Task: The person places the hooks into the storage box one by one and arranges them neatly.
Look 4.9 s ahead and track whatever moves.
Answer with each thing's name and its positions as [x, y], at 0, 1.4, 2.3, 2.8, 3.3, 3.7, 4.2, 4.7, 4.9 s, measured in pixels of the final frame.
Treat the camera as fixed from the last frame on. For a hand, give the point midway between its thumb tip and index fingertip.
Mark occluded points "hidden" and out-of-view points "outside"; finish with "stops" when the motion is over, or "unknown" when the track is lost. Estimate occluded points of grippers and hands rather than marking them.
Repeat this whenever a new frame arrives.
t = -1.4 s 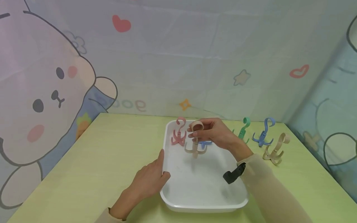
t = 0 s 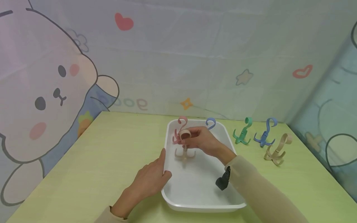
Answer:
right hand: [179, 137] [174, 137] [186, 123] [204, 115] [220, 115] [229, 120] [243, 127] [256, 131] [261, 134]

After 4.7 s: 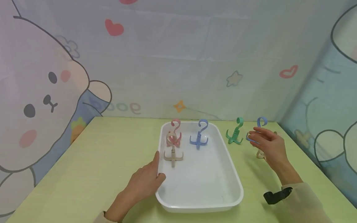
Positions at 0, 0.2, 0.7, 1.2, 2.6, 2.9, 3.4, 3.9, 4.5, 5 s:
beige plastic four-prong hook: [261, 154] [261, 154] [261, 154] [261, 154] [269, 150] [268, 150] [268, 150] [266, 150] [262, 150] [258, 149]
right hand: [247, 130] [251, 132] [264, 136] [274, 138] [268, 135] [264, 136] [267, 133] [265, 131] [263, 130] [258, 128]

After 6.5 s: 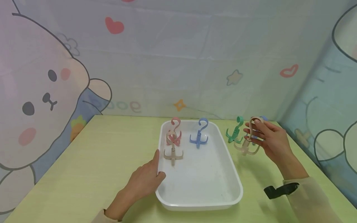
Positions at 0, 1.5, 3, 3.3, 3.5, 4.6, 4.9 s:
beige plastic four-prong hook: [248, 141] [225, 139] [208, 142] [207, 142] [205, 142] [203, 148] [202, 149]
right hand: [247, 120] [223, 118] [205, 120] [203, 120] [202, 120] [199, 127] [199, 128]

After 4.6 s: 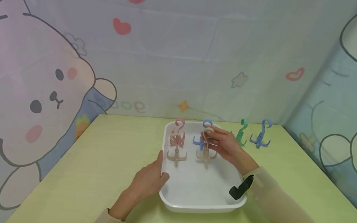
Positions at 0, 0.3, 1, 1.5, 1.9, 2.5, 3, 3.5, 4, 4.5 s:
right hand: [203, 129] [203, 129] [204, 131] [202, 134] [203, 130] [209, 124] [217, 119] [231, 115] [247, 116] [248, 119]

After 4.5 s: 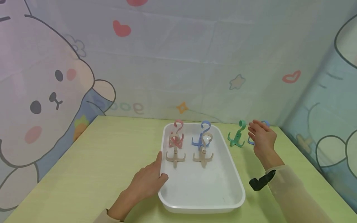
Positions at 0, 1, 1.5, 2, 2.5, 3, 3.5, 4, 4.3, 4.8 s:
right hand: [246, 120] [240, 122] [239, 122] [238, 123] [236, 122] [236, 121] [236, 121] [236, 120] [236, 118] [237, 117]

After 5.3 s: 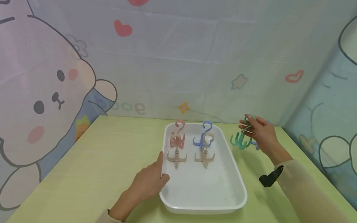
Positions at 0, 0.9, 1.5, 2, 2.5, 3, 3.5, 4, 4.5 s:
green plastic four-prong hook: [242, 135] [239, 135] [238, 136] [235, 137] [231, 140] [226, 144] [215, 152] [207, 155] [203, 154]
right hand: [241, 116] [239, 114] [237, 115] [235, 116] [230, 117] [222, 121] [210, 129] [203, 132] [198, 130]

